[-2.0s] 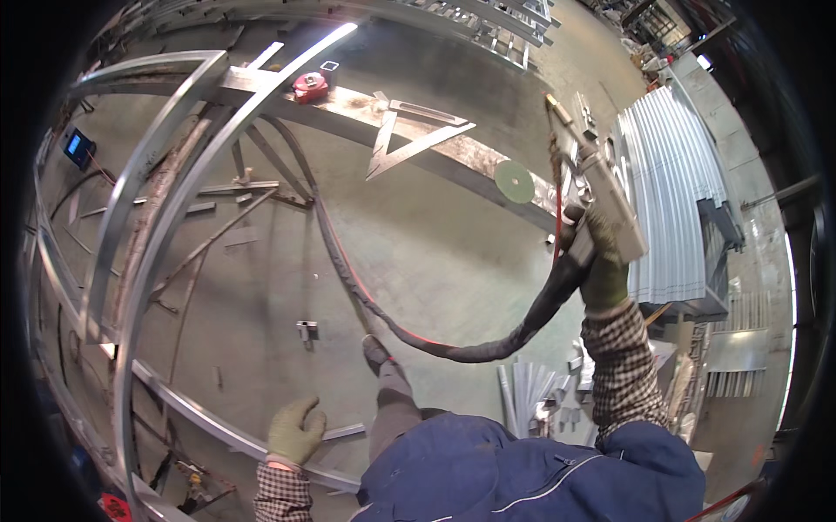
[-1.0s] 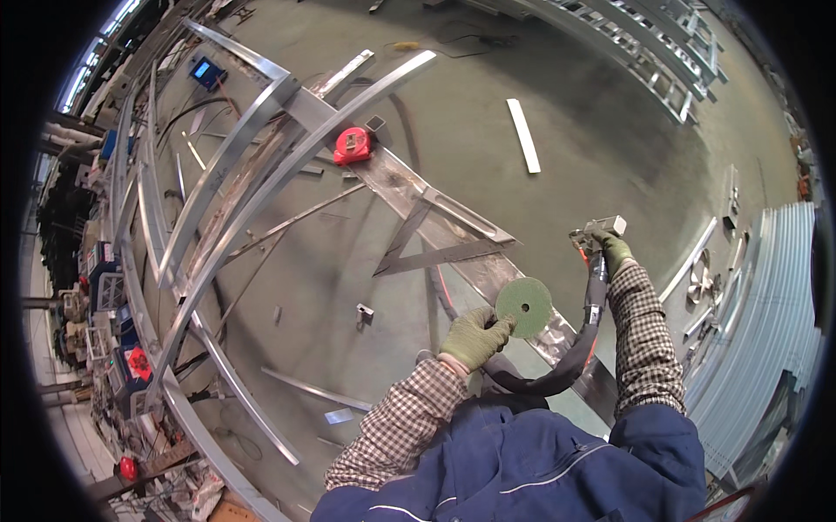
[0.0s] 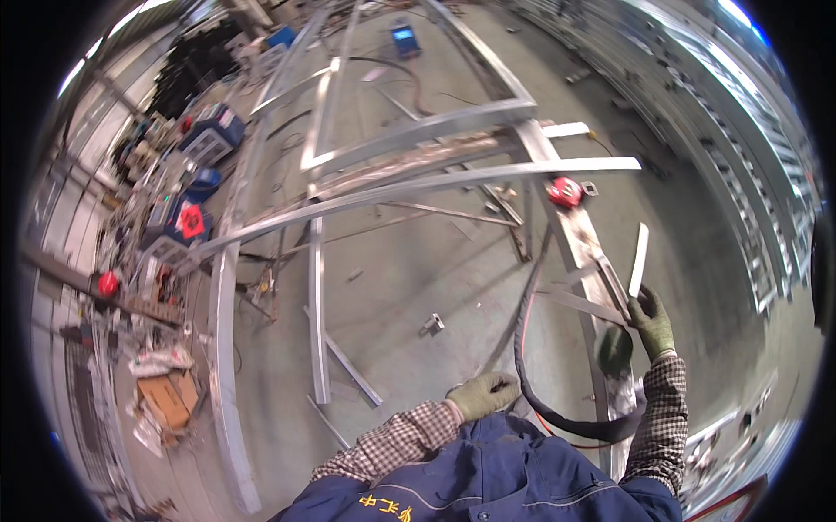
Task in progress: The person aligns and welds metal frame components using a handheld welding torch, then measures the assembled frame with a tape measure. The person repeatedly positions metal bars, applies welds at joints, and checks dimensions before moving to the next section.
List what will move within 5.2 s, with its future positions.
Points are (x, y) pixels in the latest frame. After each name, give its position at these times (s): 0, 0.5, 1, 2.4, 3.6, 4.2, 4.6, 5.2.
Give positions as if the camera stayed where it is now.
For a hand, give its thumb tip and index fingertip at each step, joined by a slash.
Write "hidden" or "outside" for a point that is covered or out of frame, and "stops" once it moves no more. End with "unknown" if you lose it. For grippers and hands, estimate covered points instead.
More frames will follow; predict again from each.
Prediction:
silver welding torch with black taped hose: hidden hidden hidden hidden (255, 291) (255, 291) (255, 291) (237, 310)
left hand: (516, 392)/(512, 383) (452, 394)/(453, 390) (449, 416)/(446, 411) outside (239, 500)/(243, 500) (186, 394)/(189, 397) (171, 335)/(171, 338) (180, 273)/(183, 276)
right hand: (630, 303)/(639, 288) (608, 299)/(617, 291) (609, 265)/(617, 269) (245, 495)/(240, 493) (207, 432)/(213, 427) (205, 326)/(214, 329) (253, 288)/(253, 292) (245, 314)/(253, 303)

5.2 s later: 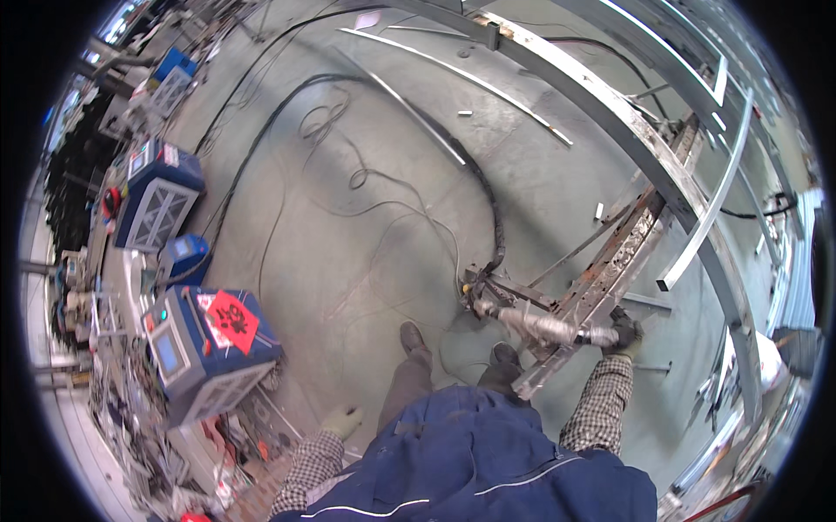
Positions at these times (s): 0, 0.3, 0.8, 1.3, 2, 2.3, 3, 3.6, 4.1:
silver welding torch with black taped hose: (624, 326) (694, 393) (752, 308) (592, 37) (582, 50) (584, 58) (567, 62) (565, 62) (560, 56)
left hand: (361, 411)/(357, 411) (320, 304)/(320, 304) (351, 217)/(352, 221) (383, 97)/(387, 101) (401, 49)/(407, 54) (458, 29)/(467, 4) (473, 33)/(479, 9) (465, 34)/(476, 11) (465, 31)/(475, 7)
right hand: (636, 319)/(621, 303) (685, 396)/(686, 382) (698, 298)/(704, 284) (565, 74)/(589, 82) (563, 86)/(582, 85) (559, 91)/(590, 96) (558, 83)/(586, 94) (554, 73)/(576, 88) (555, 69)/(575, 82)

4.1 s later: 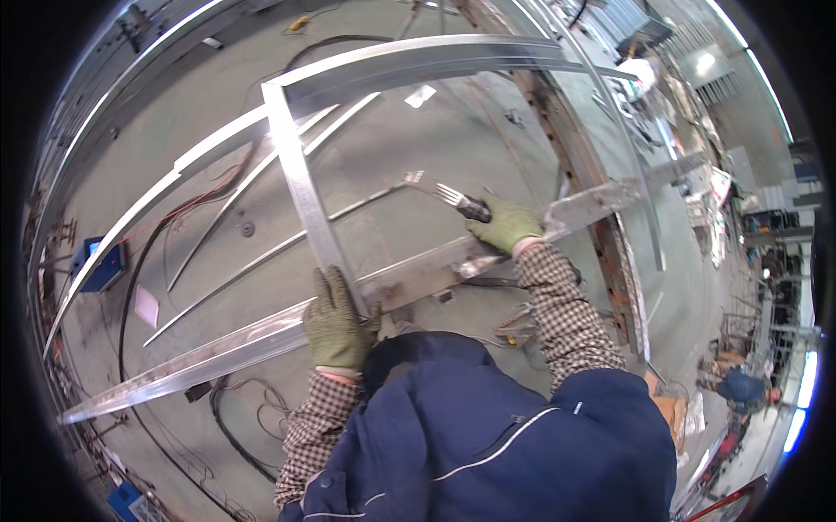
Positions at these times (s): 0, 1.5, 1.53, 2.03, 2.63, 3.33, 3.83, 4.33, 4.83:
short mitered metal tube: (304, 196) (304, 199) (304, 197) (307, 196) (318, 222) (312, 205) (307, 192) stops
left hand: (373, 306)/(329, 268) (389, 309)/(342, 270) (388, 309)/(340, 270) (386, 311)/(334, 268) (344, 246)/(341, 244) (352, 258)/(344, 243) (357, 260)/(347, 245) (348, 264)/(339, 246) (349, 266)/(341, 245)
right hand: (473, 224)/(487, 207) (478, 217)/(492, 194) (478, 217)/(491, 195) (475, 239)/(491, 215) (459, 279)/(486, 253) (462, 291)/(488, 259) (380, 342)/(389, 319) (383, 346)/(382, 329) (379, 348)/(383, 331)

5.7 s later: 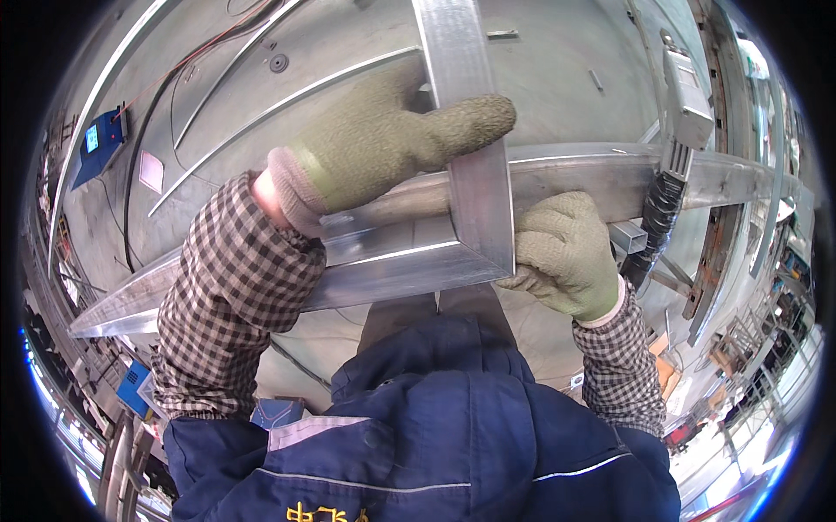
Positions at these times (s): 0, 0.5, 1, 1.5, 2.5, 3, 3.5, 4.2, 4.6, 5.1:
short mitered metal tube: (465, 85) (475, 88) (488, 97) (493, 94) (495, 101) (466, 113) (440, 105) (422, 66) (423, 54) (414, 58)
long mitered metal tube: (333, 284) (333, 284) (263, 301) (277, 298) (281, 298) (276, 303) (266, 311) (260, 314) (260, 326) (260, 329)
left hand: (506, 120)/(473, 103) (490, 153)/(441, 104) (417, 291)/(405, 217) (421, 274)/(424, 217) (455, 295)/(463, 213) (430, 268)/(486, 215) (429, 269)/(475, 212) (433, 266)/(479, 212) (433, 266)/(474, 209) (430, 265)/(490, 225)
right hand: (497, 290)/(507, 249) (502, 287)/(510, 253) (449, 219)/(506, 68) (458, 215)/(506, 71) (475, 193)/(504, 95) (524, 207)/(520, 166) (494, 258)/(509, 222) (485, 254)/(502, 224) stops

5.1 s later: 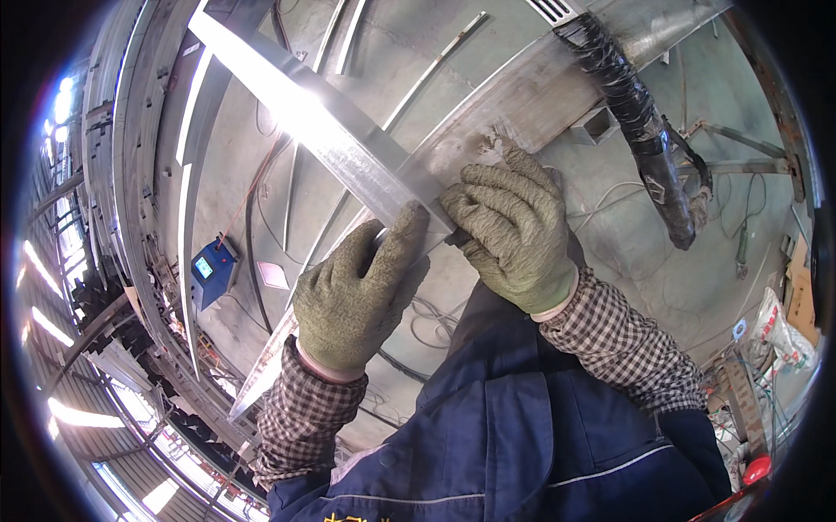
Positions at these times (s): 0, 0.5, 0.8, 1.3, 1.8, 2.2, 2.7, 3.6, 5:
silver welding torch with black taped hose: (549, 9) (549, 9) outside outside (676, 321) (571, 328) (545, 341) (603, 329) (637, 340)
long mitered metal tube: (283, 339) (281, 340) (285, 341) (284, 346) (275, 407) hidden hidden (273, 379) (272, 356)
left hand: (416, 263)/(424, 208) (412, 267)/(415, 212) (412, 267)/(418, 210) (410, 267)/(414, 208) (410, 256)/(412, 199) (408, 257)/(402, 196) (412, 257)/(405, 197) (409, 263)/(401, 204) (411, 275)/(402, 213)
right hand: (462, 232)/(451, 199) (619, 62)/(630, 16) (540, 26)/outside outside (663, 339)/(668, 253) (568, 324)/(572, 268) (544, 334)/(548, 278) (580, 344)/(592, 271) (630, 333)/(610, 311)

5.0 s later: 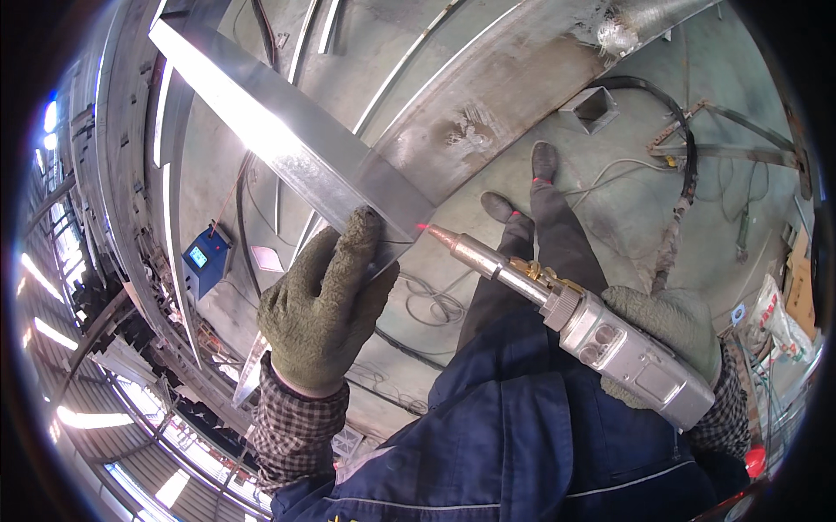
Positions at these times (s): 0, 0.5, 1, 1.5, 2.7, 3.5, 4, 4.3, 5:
silver welding torch with black taped hose: (627, 356) (626, 359) (614, 366) (600, 350) (515, 212) (516, 190) (537, 207) (523, 217) (518, 224)
short mitered metal tube: (278, 137) (278, 137) (278, 137) (278, 137) (282, 130) (300, 144) (298, 142) (299, 147) (294, 149)
long mitered metal tube: (252, 365) (257, 376) (257, 379) (256, 377) (315, 304) (315, 304) (281, 332) (276, 336) (275, 342)
left hand: (387, 275)/(371, 214) (395, 270)/(397, 203) (394, 269)/(391, 206) (392, 271)/(390, 209) (309, 160)/(325, 143) (320, 157)/(335, 127) (407, 271)/(380, 200) (398, 274)/(380, 206) (397, 275)/(377, 207)
right hand: (621, 343)/(602, 316) (611, 352)/(601, 316) (593, 367)/(595, 307) (583, 355)/(582, 293) (473, 249)/(494, 132) (459, 215)/(457, 182) (472, 234)/(472, 161) (464, 238)/(456, 171) (455, 240)/(457, 180)

